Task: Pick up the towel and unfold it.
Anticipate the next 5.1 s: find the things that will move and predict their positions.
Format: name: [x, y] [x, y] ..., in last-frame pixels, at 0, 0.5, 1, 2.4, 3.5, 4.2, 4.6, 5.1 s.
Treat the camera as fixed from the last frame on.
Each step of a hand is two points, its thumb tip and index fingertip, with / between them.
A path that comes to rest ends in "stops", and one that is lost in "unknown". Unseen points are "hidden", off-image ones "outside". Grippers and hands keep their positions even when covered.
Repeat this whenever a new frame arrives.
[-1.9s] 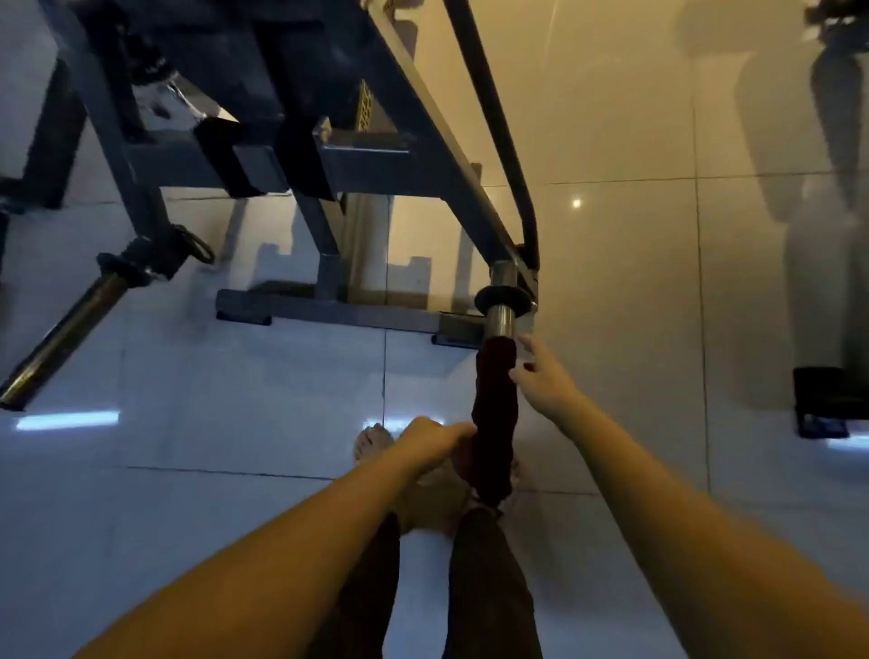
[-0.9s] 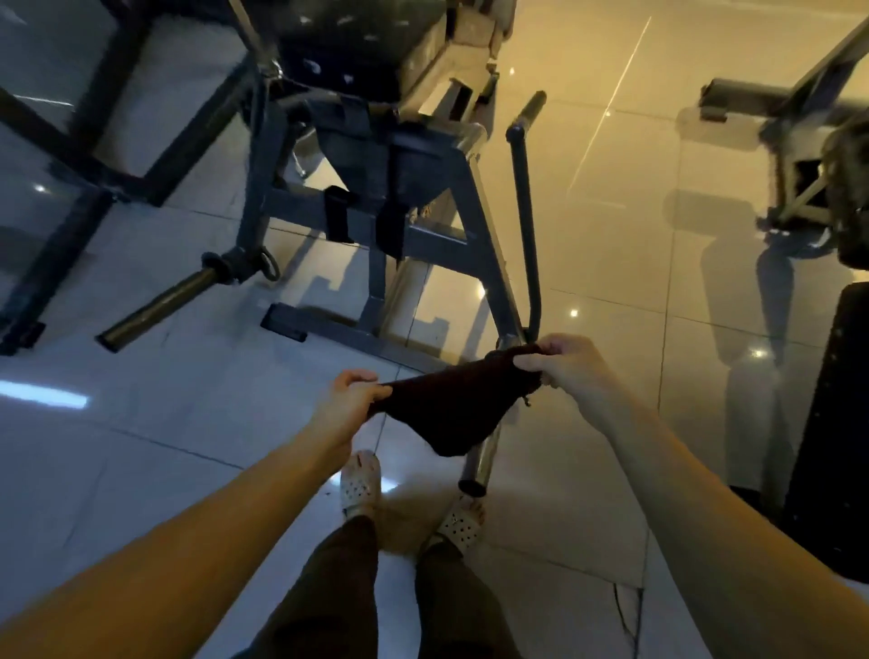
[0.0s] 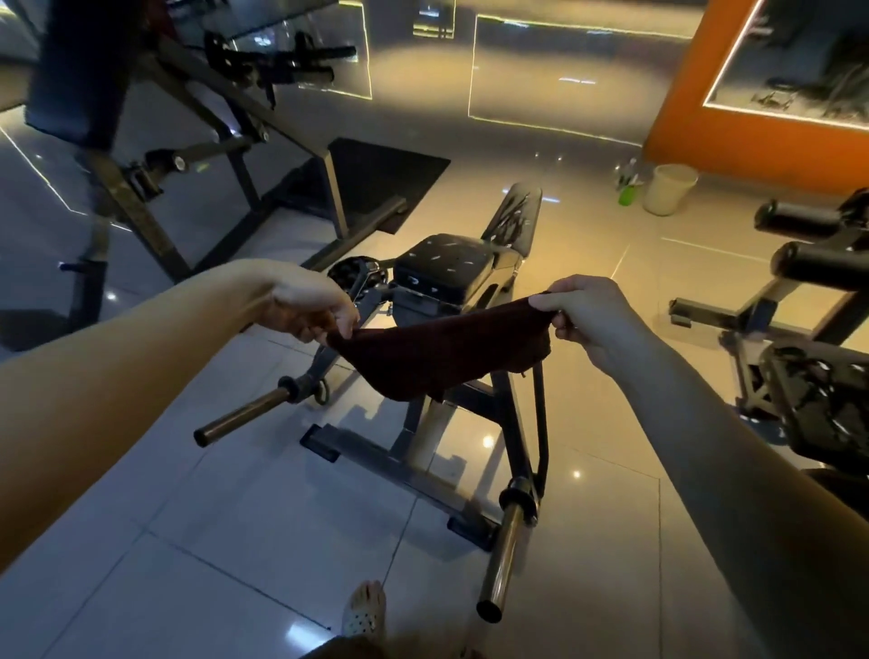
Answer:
dark red towel: [443, 351] [474, 232] [515, 204] [531, 246] [488, 323] [487, 315] [515, 329] [518, 278]
left hand: [345, 336]/[354, 336] [365, 175]/[366, 158] [416, 104]/[417, 89] [462, 188]/[463, 201] [491, 266]/[490, 265] [490, 275]/[503, 278] [495, 305]/[513, 301] [503, 259]/[511, 235]
right hand: [531, 302]/[540, 295] [581, 200]/[589, 190] [631, 189]/[633, 172] [637, 251]/[636, 241] [533, 288]/[533, 290] [519, 281]/[516, 286] [560, 271]/[549, 285] [579, 253]/[570, 258]

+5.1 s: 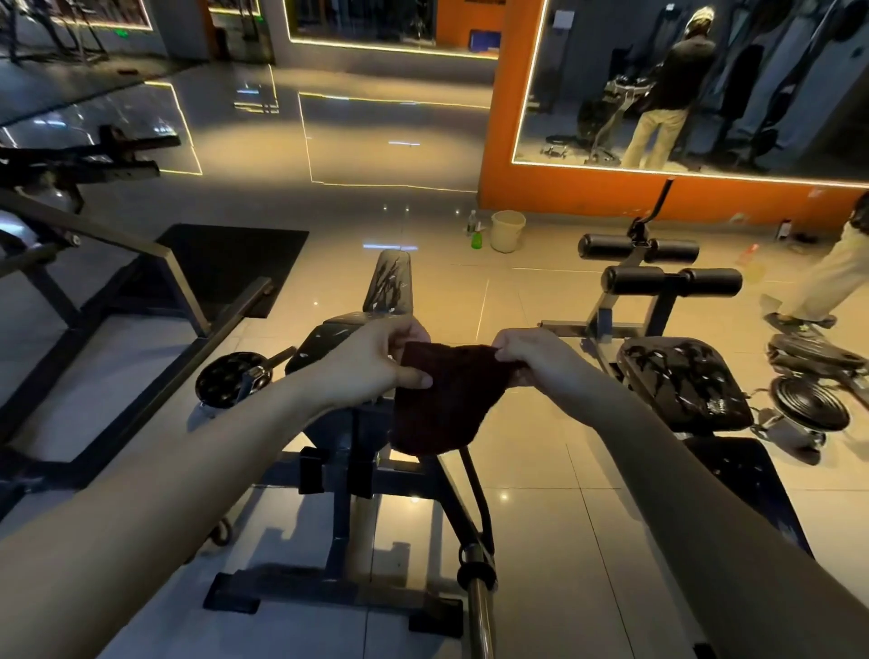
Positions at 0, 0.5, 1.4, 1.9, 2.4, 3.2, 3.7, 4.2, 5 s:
dark red towel: [447, 395] [475, 407] [477, 418] [504, 416] [515, 396] [540, 399] [525, 367] [440, 348] [417, 334]
left hand: [427, 381]/[428, 354] [446, 387]/[422, 397] [431, 359]/[423, 375] [454, 372]/[426, 381] [478, 387]/[468, 357] [508, 395]/[502, 365] [510, 336]/[500, 351] [423, 337]/[419, 334] [406, 329]/[408, 302]
right hand: [494, 357]/[489, 366] [490, 341]/[480, 355] [508, 353]/[505, 368] [514, 341]/[514, 359] [542, 335]/[520, 341] [568, 387]/[550, 353] [547, 358]/[544, 354] [439, 339]/[446, 346] [420, 329]/[433, 329]

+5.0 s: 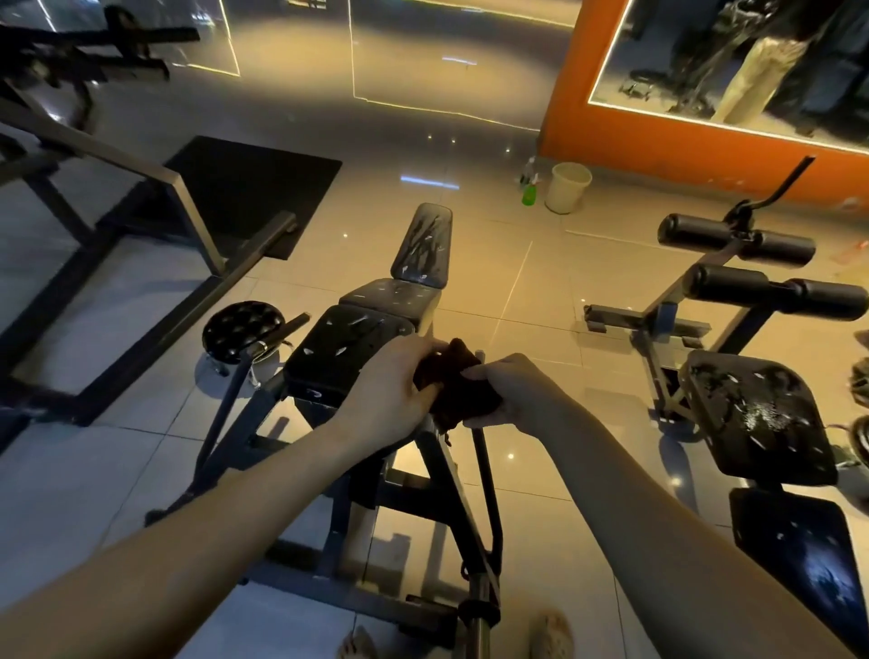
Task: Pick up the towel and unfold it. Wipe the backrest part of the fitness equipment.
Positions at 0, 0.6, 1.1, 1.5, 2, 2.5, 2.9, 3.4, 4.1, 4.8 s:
dark red towel: [455, 386] [503, 377] [442, 394] [407, 397] [404, 400] [404, 400] [409, 382] [406, 385] [420, 349] [409, 396]
left hand: [440, 383]/[449, 341] [491, 381]/[480, 358] [426, 401]/[419, 399] [374, 402]/[365, 386] stops
right hand: [460, 377]/[477, 372] [507, 362]/[499, 356] [444, 381]/[442, 376] [408, 381]/[410, 377] [404, 385]/[404, 379] [400, 388]/[399, 384] [406, 373]/[405, 368] [405, 379]/[404, 373] [416, 340]/[417, 333] [402, 388]/[401, 384]

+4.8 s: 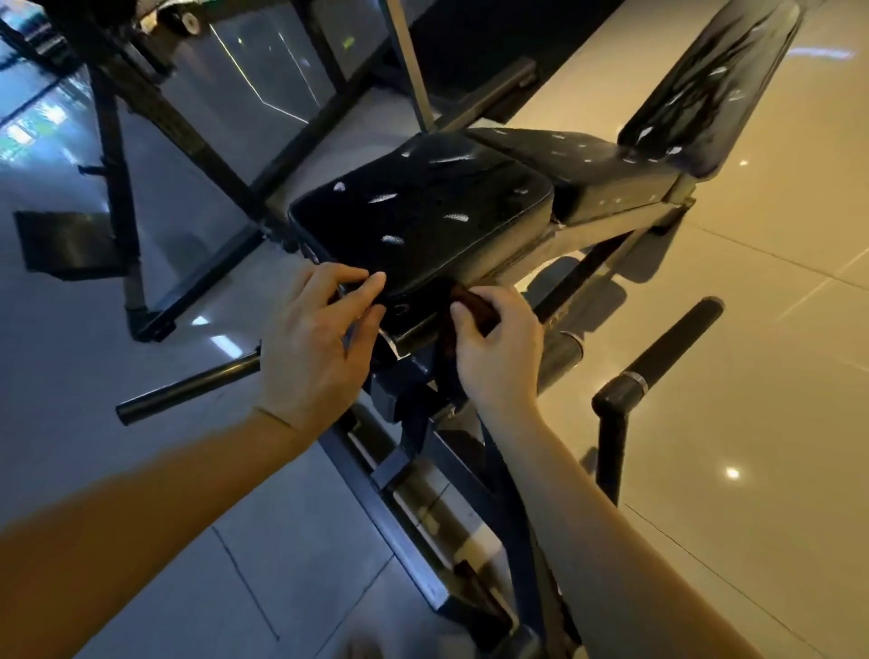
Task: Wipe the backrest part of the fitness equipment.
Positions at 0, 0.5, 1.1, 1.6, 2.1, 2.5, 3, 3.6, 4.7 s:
dark red towel: [463, 321] [452, 326] [395, 342] [411, 337] [408, 337] [434, 315] [493, 283] [541, 233] [452, 299]
left hand: [371, 303]/[370, 273] [369, 305]/[369, 275] [344, 305]/[368, 274] [340, 310]/[370, 276] [357, 304]/[373, 274] [362, 304]/[374, 273] [360, 302]/[375, 273] [363, 303]/[376, 273] [337, 308]/[381, 276]
right hand: [454, 300]/[457, 293] [442, 307]/[444, 296] [381, 329]/[384, 317] [400, 321]/[418, 315] [404, 314]/[416, 309] [441, 287]/[455, 289] [504, 257]/[511, 261] [540, 213]/[556, 210] [458, 271]/[472, 261]

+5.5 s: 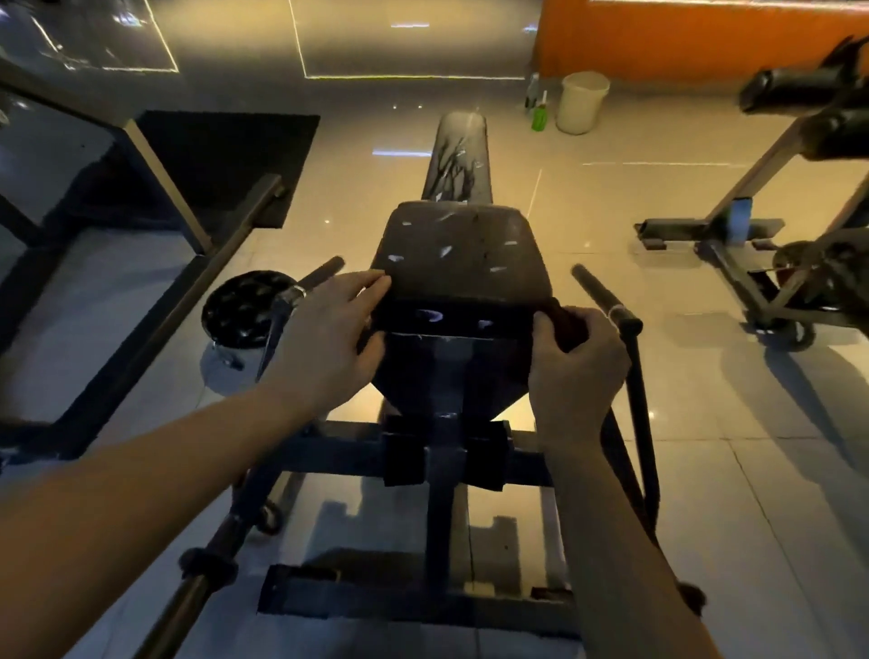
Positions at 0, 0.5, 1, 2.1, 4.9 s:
dark red towel: [559, 326] [504, 348] [500, 339] [453, 332] [462, 323]
right hand: [541, 307]/[554, 304] [497, 331]/[518, 323] [498, 320]/[516, 308] [443, 321]/[455, 314] [471, 309]/[481, 308]

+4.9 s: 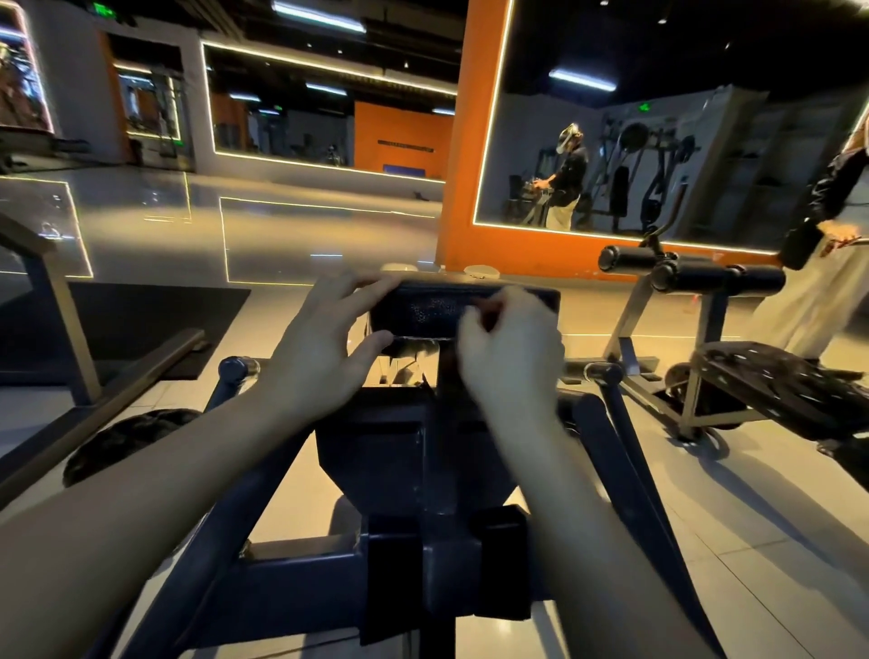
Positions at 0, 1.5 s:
dark red towel: [479, 322] [446, 323]
right hand: [489, 301]/[498, 302] [450, 305]/[464, 306]

